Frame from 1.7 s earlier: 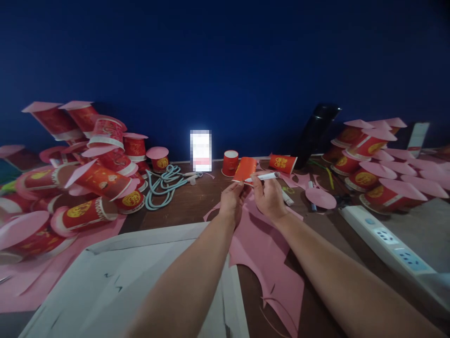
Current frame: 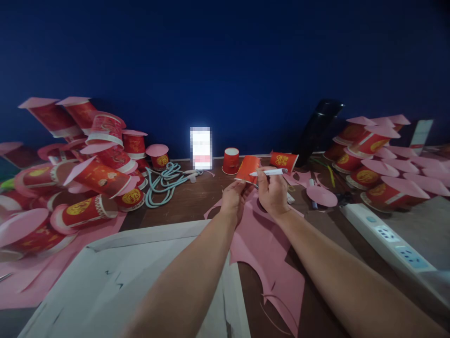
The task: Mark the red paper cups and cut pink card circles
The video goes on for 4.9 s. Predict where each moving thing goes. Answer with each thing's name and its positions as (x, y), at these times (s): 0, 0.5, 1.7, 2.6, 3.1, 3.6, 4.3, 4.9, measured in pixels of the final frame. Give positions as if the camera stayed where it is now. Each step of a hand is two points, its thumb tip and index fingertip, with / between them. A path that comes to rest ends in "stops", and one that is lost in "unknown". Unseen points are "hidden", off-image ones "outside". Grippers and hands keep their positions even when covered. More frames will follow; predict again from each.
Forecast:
right hand: (260, 172)/(257, 170) (259, 173)/(256, 172) (258, 174)/(255, 173) (264, 168)/(265, 166) (257, 176)/(253, 173) (254, 177)/(252, 173) (256, 174)/(254, 172) (258, 173)/(257, 171)

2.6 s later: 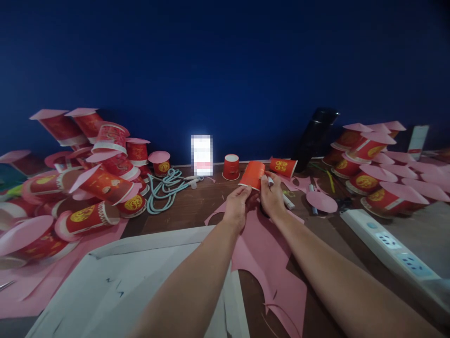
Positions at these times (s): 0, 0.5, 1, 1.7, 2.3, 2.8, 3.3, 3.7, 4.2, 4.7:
red paper cup: (252, 176) (241, 174) (243, 173) (245, 173) (246, 175) (247, 175) (248, 176) (247, 175) stops
left hand: (253, 186)/(253, 188) (244, 184)/(244, 186) (244, 184)/(245, 187) (245, 185)/(246, 186) (246, 185)/(247, 186) (246, 185)/(246, 186) (245, 186)/(245, 187) (243, 186)/(244, 186) stops
right hand: (264, 175)/(265, 172) (256, 183)/(252, 180) (254, 184)/(252, 180) (255, 181)/(254, 179) (257, 180)/(256, 178) (258, 180)/(256, 177) (258, 179)/(256, 177) (257, 179)/(256, 178) (256, 180)/(255, 180) (267, 174)/(266, 170)

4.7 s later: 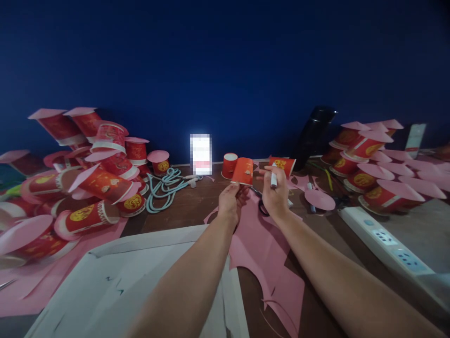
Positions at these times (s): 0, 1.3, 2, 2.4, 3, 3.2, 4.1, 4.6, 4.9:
white marker pen: (273, 178) (262, 181) (260, 179) (262, 180) (263, 178) (262, 179) (267, 176) stops
left hand: (239, 183)/(240, 183) (246, 181)/(245, 183) (247, 181)/(248, 181) (248, 180)/(250, 182) (248, 181)/(249, 182) (248, 182)/(250, 183) stops
right hand: (266, 172)/(265, 168) (256, 179)/(251, 178) (255, 177)/(251, 178) (253, 178)/(251, 177) (256, 177)/(253, 178) (254, 178)/(252, 179) (258, 176)/(258, 176) (259, 175)/(259, 176) (261, 173)/(260, 176)

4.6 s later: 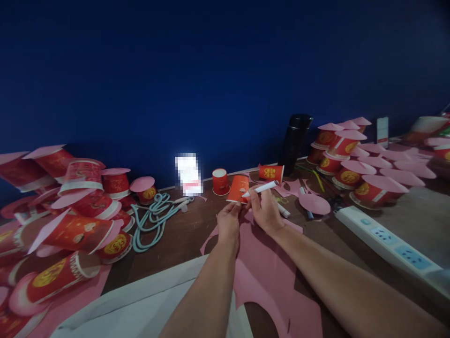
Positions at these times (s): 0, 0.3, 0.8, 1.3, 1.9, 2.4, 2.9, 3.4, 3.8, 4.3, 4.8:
red paper cup: (238, 189) (238, 189) (239, 190) (238, 191) (238, 190) (238, 188) (247, 190) (234, 190) stops
white marker pen: (261, 189) (262, 188) (260, 188) (259, 188) (255, 191) (266, 189) (265, 192) (253, 202) (252, 200) (251, 199) (255, 195)
left hand: (244, 201)/(244, 201) (244, 201)/(244, 202) (242, 200)/(242, 202) (241, 201)/(240, 205) (239, 201)/(240, 204) (235, 200)/(236, 200) (252, 203)/(254, 204) (240, 201)/(239, 198) (240, 201)/(241, 200) stops
right hand: (251, 191)/(251, 191) (252, 188)/(252, 191) (251, 189)/(251, 189) (249, 190)/(249, 191) (248, 192)/(249, 194) (261, 184)/(259, 179) (260, 184)/(255, 182) (244, 202)/(239, 196) (246, 200)/(242, 199) (241, 199)/(241, 198) (245, 196)/(245, 195)

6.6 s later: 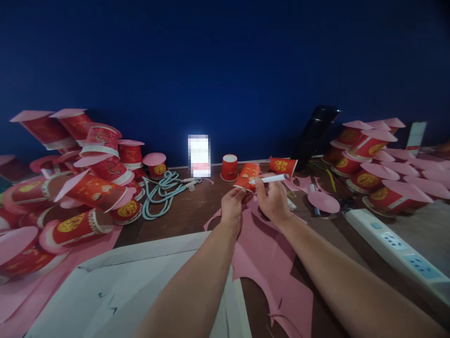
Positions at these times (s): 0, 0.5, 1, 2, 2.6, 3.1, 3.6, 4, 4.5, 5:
red paper cup: (247, 177) (246, 177) (247, 176) (247, 175) (247, 176) (247, 177) (256, 181) (255, 178) (242, 176) (242, 176)
right hand: (258, 179)/(256, 180) (256, 180)/(255, 181) (253, 181)/(254, 184) (256, 182)/(255, 181) (259, 180)/(260, 180) (260, 178)/(259, 180) (267, 173)/(263, 172) (269, 172)/(268, 171) (254, 184)/(251, 179) (252, 185)/(250, 181)

